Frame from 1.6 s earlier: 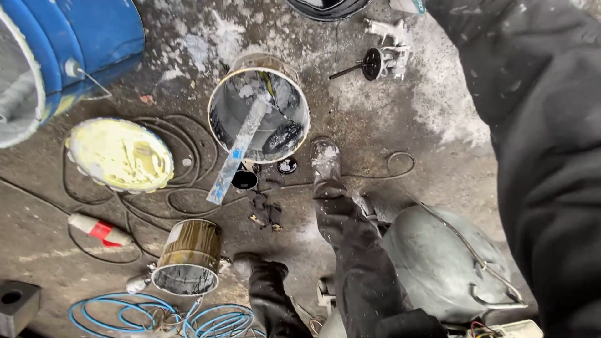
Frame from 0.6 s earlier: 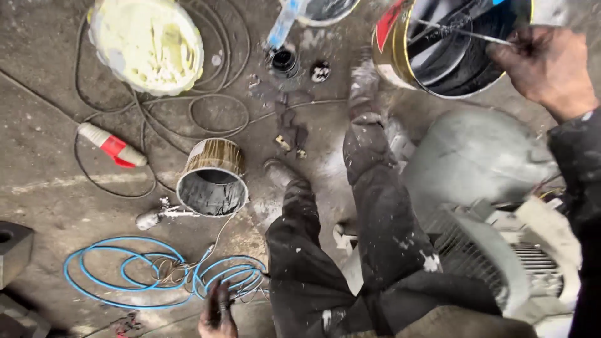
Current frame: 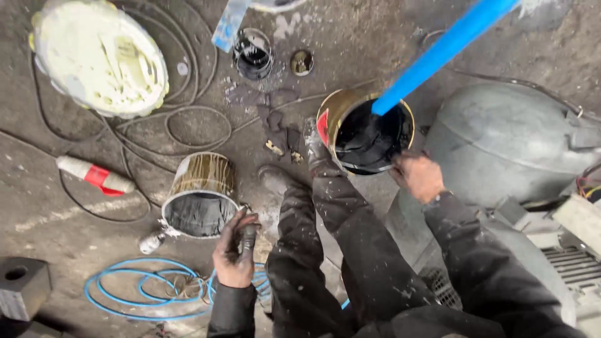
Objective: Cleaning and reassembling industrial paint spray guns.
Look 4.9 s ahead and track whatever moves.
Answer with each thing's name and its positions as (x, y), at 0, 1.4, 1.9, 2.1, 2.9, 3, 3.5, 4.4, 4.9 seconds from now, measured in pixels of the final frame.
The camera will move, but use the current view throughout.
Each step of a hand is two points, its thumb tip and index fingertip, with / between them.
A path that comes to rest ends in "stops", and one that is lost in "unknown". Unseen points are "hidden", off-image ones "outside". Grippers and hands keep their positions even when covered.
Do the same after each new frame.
gold paint can with blue stirring stick: (364, 130) (373, 92) stops
spray gun with cup lid and suction tube: hidden hidden hidden hidden (258, 255) (248, 272) (201, 274) (194, 274) (197, 269)
spray gun air cap: hidden hidden hidden hidden (283, 273) (274, 290) (225, 288) (221, 301) (223, 290)

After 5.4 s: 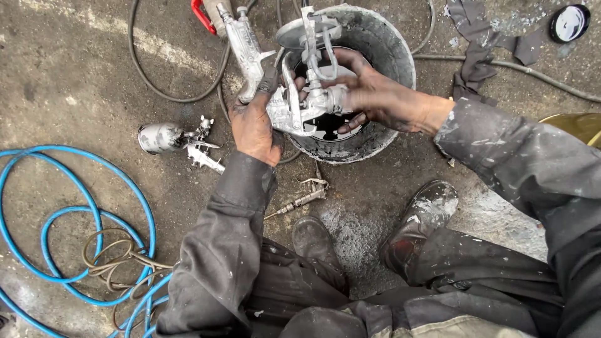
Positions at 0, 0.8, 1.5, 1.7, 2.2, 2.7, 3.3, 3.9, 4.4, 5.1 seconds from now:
spray gun with cup lid and suction tube: (286, 84) (292, 79) (313, 68) (302, 77) (331, 84) (337, 78) (298, 81) (312, 95) (335, 81) (324, 84)
flat brass multi-wrench: (418, 103) (418, 103) (418, 103) (418, 103) (418, 103) (418, 103) (441, 124) (481, 152) (495, 146) (473, 120)
dark grey rag: (473, 75) (473, 75) (473, 75) (473, 75) (473, 75) (473, 75) (473, 75) (480, 123) (443, 79) (522, 73)
spray gun air cap: (338, 99) (350, 114) hidden hidden hidden hidden hidden hidden hidden hidden
left hand: (267, 90)/(274, 77) (279, 79)/(264, 72) (302, 87)/(294, 75) (282, 75)/(282, 71) (301, 73)/(286, 74) (346, 90)/(338, 67) (267, 79)/(292, 68) (287, 86)/(290, 78) (316, 98)/(308, 83) (299, 80)/(290, 71)
right hand: (343, 98)/(323, 69) (356, 139)/(359, 128) (361, 75)/(345, 51) (368, 66)/(353, 71) (361, 69)/(352, 76) (436, 104)/(423, 110) (462, 144)/(463, 141) (521, 136)/(517, 111) (554, 169)/(543, 162) (464, 140)/(474, 130)

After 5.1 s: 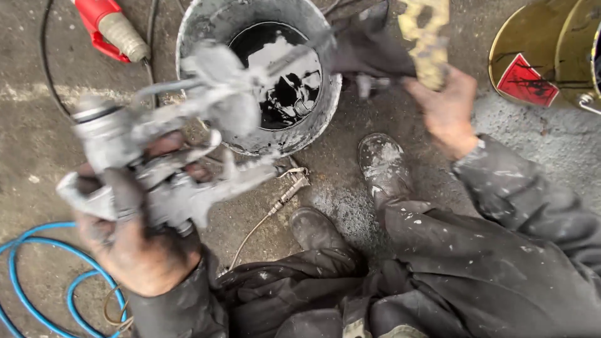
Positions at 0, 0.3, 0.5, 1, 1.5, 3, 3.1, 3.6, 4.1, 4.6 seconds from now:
spray gun with cup lid and suction tube: (164, 146) (129, 150) (156, 149) (187, 148) (203, 156) (186, 161) (185, 160) (176, 161) (179, 169) (199, 172)
flat brass multi-wrench: (425, 39) (459, 66) (379, 103) (279, 148) (284, 151) (267, 161) (267, 160) (255, 171) (255, 166) (276, 158)
dark grey rag: (366, 49) (262, 99) stops
left hand: (116, 170)/(107, 159) (96, 180)/(78, 151) (166, 190)/(130, 171) (190, 197)/(168, 176) (219, 206)/(190, 180) (198, 204)/(168, 188) (196, 201)/(168, 187) (193, 203)/(165, 195) (194, 209)/(164, 202) (204, 211)/(178, 197)
right hand: (407, 84)/(415, 67) (466, 100)/(480, 76) (427, 130)/(422, 136) (338, 159)/(337, 157) (350, 150)/(336, 155) (322, 166)/(325, 165) (321, 165)/(325, 166) (313, 181)/(306, 181) (322, 169)/(320, 165) (340, 151)/(337, 150)

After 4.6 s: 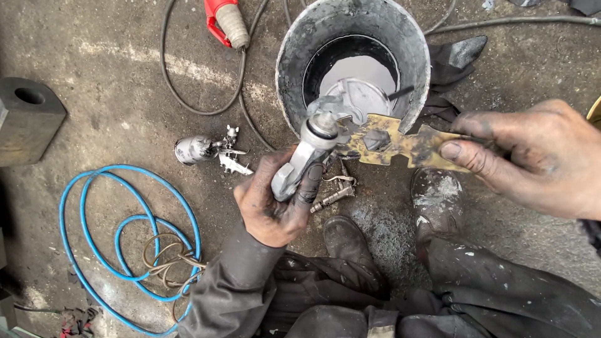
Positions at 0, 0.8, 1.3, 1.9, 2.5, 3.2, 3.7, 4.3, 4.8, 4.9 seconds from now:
spray gun with cup lid and suction tube: (321, 136) (328, 147) (323, 137) (328, 142) (312, 133) (314, 139) (318, 148) (330, 169) (349, 190) (350, 184)
flat brass multi-wrench: (402, 145) (427, 132) (410, 139) (422, 131) (401, 143) (406, 138) (410, 121) (406, 104) (426, 177) (433, 168)
left hand: (311, 173)/(297, 152) (312, 180)/(302, 153) (305, 171)/(295, 151) (311, 179)/(300, 151) (296, 166)/(286, 143) (299, 174)/(287, 150) (301, 180)/(291, 158) (306, 198)/(303, 172) (341, 215)/(330, 229) (338, 213)/(321, 219)
right hand: (457, 160)/(450, 159) (472, 131)/(471, 144) (459, 144)/(480, 165) (469, 128)/(453, 134) (437, 141)/(475, 180) (459, 130)/(432, 137) (440, 99)/(431, 125) (432, 97)/(419, 113) (492, 176)/(475, 162) (498, 172)/(474, 158)

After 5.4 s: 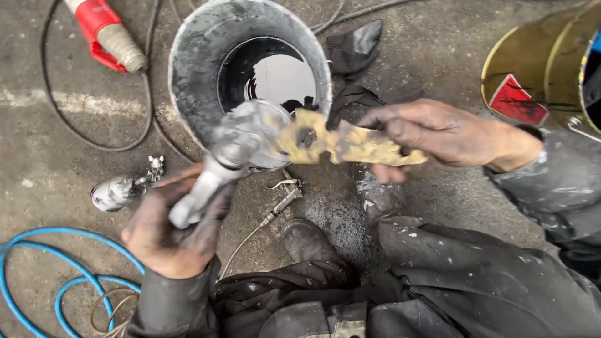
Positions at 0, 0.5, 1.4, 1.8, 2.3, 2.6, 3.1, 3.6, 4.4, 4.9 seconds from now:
spray gun with cup lid and suction tube: (230, 155) (207, 153) (181, 168) (180, 162) (164, 167) (159, 163) (170, 158) (163, 165) (222, 174) (238, 167)
flat brass multi-wrench: (343, 143) (316, 110) (256, 146) (257, 148) (249, 166) (261, 174) (265, 166) (396, 102) (372, 111) (338, 123)
left hand: (224, 196)/(203, 174) (187, 177)/(169, 179) (173, 188)/(151, 191) (172, 192)/(153, 188) (135, 189)/(134, 193) (147, 191)/(136, 193) (172, 198)/(148, 193) (124, 187)/(126, 187) (205, 202)/(179, 189) (220, 193)/(196, 184)
right hand: (395, 130)/(361, 148) (361, 142)/(333, 136) (310, 179)/(284, 161) (313, 180)/(293, 169) (304, 202)/(293, 187) (318, 191)/(304, 179) (328, 180)/(303, 156) (412, 118)/(418, 106) (257, 165)/(237, 122) (279, 111)/(267, 118)

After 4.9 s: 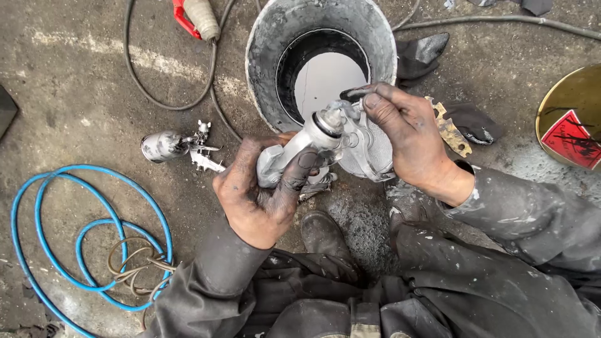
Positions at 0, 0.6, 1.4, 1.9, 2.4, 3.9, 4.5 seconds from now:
spray gun with cup lid and suction tube: (321, 143) (298, 148) (317, 165) (317, 163) (317, 131) (268, 158) (295, 153)
left hand: (304, 160)/(288, 146) (272, 147)/(264, 149) (309, 162)/(305, 150) (312, 177)/(303, 158) (316, 139)/(293, 126) (229, 165)/(190, 146) (271, 186)/(246, 172)
right hand: (370, 101)/(354, 106) (362, 160)/(354, 126) (371, 202)/(366, 166) (370, 211)/(356, 171) (352, 164)/(344, 97) (389, 203)/(285, 96) (333, 157)/(333, 140)

